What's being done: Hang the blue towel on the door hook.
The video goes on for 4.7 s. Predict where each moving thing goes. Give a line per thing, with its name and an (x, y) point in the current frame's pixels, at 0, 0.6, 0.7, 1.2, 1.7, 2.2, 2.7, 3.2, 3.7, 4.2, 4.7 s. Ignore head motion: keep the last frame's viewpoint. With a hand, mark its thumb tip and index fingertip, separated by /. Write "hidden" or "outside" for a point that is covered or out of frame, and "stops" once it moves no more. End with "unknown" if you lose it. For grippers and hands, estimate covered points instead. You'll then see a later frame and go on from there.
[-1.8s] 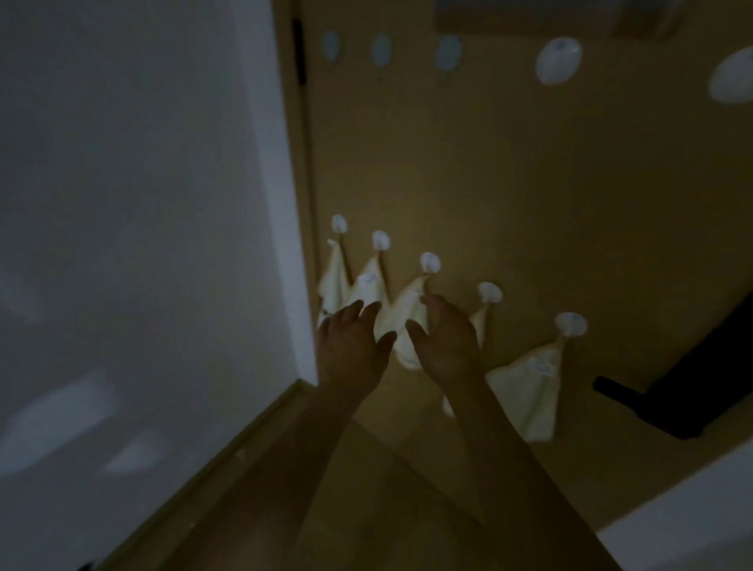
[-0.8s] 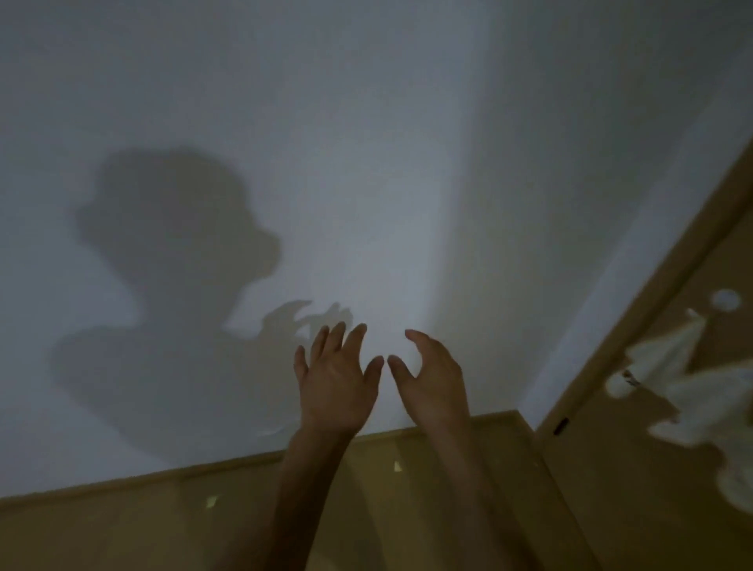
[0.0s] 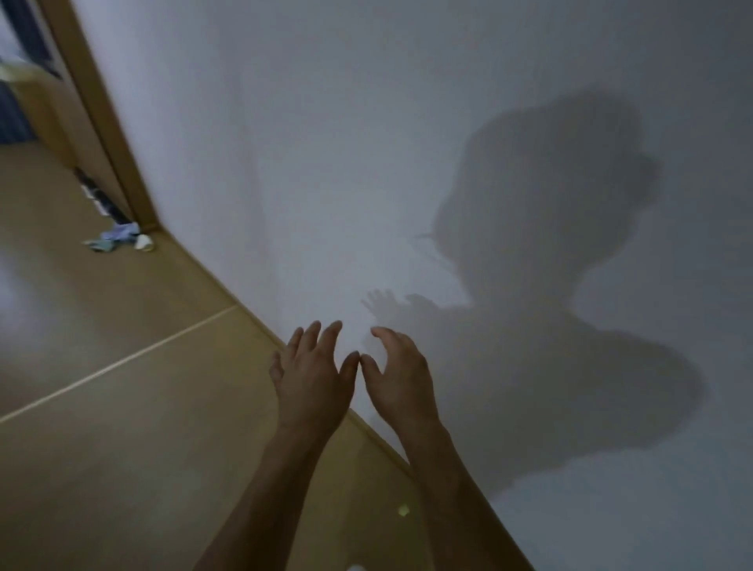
left hand: (356, 347)/(336, 316) (248, 265)/(227, 250) (231, 259)/(211, 244) (138, 202)/(122, 189) (92, 186)/(73, 177) (58, 148)/(36, 142) (33, 145)/(15, 140) (2, 136)/outside (1, 129)/outside (24, 140)/(17, 138) (39, 161)/(38, 160)
right hand: (360, 351)/(372, 323) (252, 265)/(257, 248) (236, 258)/(241, 243) (142, 203)/(150, 193) (98, 188)/(106, 180) (64, 149)/(65, 142) (42, 146)/(44, 140) (17, 137)/(23, 132) (17, 134)/(22, 133) (42, 141)/(48, 144) (56, 155)/(62, 158)

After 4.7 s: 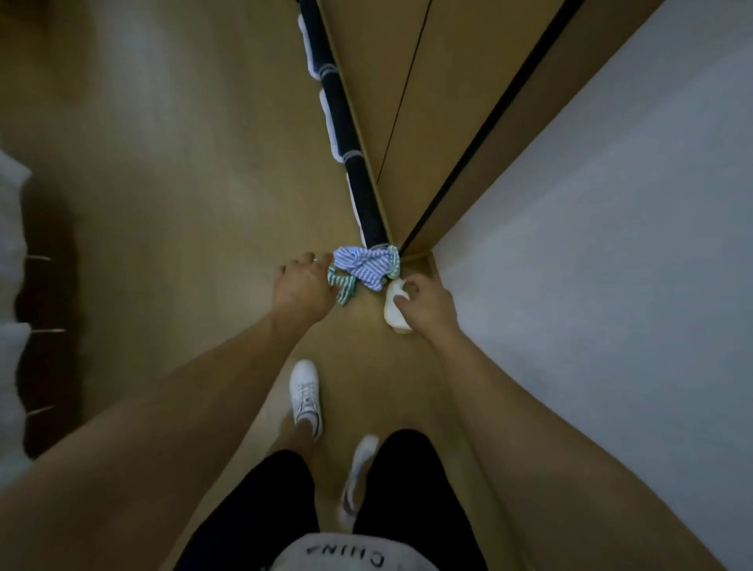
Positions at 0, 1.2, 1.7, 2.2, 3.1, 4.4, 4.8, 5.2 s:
blue and white striped towel: (365, 263) (363, 260) (359, 249) (380, 192) outside hidden hidden hidden
left hand: (336, 285)/(328, 253) (368, 265)/(363, 256) (358, 236)/(367, 233) (405, 150)/(408, 137) outside unknown
right hand: (393, 297)/(398, 287) (367, 263)/(371, 258) (374, 243)/(375, 228) (408, 161)/(409, 160) unknown

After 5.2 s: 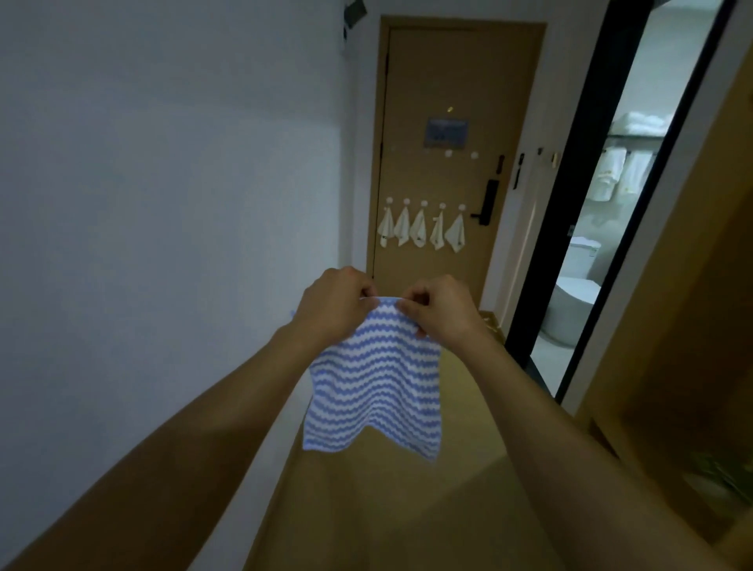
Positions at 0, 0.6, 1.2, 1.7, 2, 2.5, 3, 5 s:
blue and white striped towel: (374, 377) (416, 262) (418, 213) (430, 192) (432, 194) (442, 182) (457, 184) (474, 165)
left hand: (376, 295)/(375, 303) (420, 203)/(417, 211) (420, 171)/(419, 177) (434, 160)/(430, 166) (435, 164)/(432, 168) (448, 159)/(445, 163) (460, 161)/(457, 166) (468, 158)/(467, 160)
right hand: (398, 299)/(401, 313) (428, 205)/(427, 213) (429, 174)/(429, 181) (438, 163)/(439, 167) (441, 167)/(441, 171) (454, 160)/(452, 164) (468, 164)/(465, 166) (479, 163)/(480, 163)

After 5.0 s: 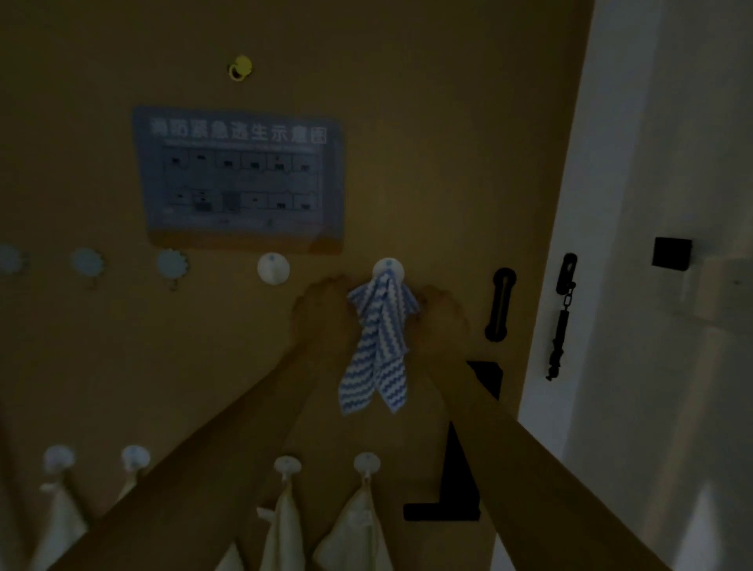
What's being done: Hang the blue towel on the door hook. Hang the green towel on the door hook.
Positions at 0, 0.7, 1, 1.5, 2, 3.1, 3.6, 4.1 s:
left hand: (356, 293)/(351, 305) (251, 452)/(229, 401) outside/(55, 542) unknown
right hand: (412, 308)/(417, 304) (294, 420)/(325, 364) (179, 539)/(219, 451) unknown

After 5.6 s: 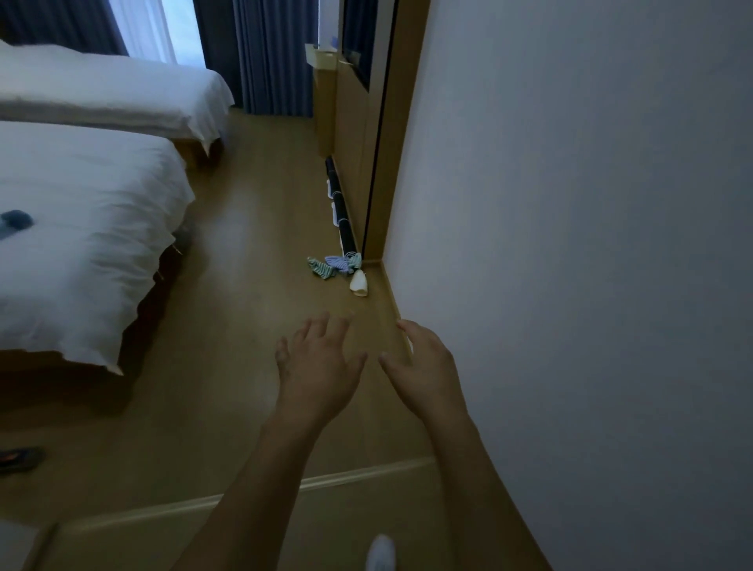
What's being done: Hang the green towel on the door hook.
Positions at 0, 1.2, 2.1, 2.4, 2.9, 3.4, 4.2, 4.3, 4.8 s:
dark green and white striped towel: (320, 268) (320, 268) (320, 268) (320, 268) (320, 268) (320, 268) (330, 242) (334, 232) (354, 168)
left hand: (363, 342)/(348, 305) (324, 195)/(315, 184) (306, 170)/(302, 164) (315, 176)/(312, 173) (318, 219)/(318, 216) (318, 263)/(321, 259) (328, 233)/(335, 231) (333, 220)/(337, 223) (362, 158)/(359, 162)
right hand: (380, 350)/(398, 315) (339, 198)/(344, 192) (332, 173)/(335, 173) (337, 175)/(336, 172) (333, 220)/(337, 224) (329, 265)/(329, 263) (329, 232)/(330, 234) (331, 221)/(333, 225) (364, 159)/(364, 161)

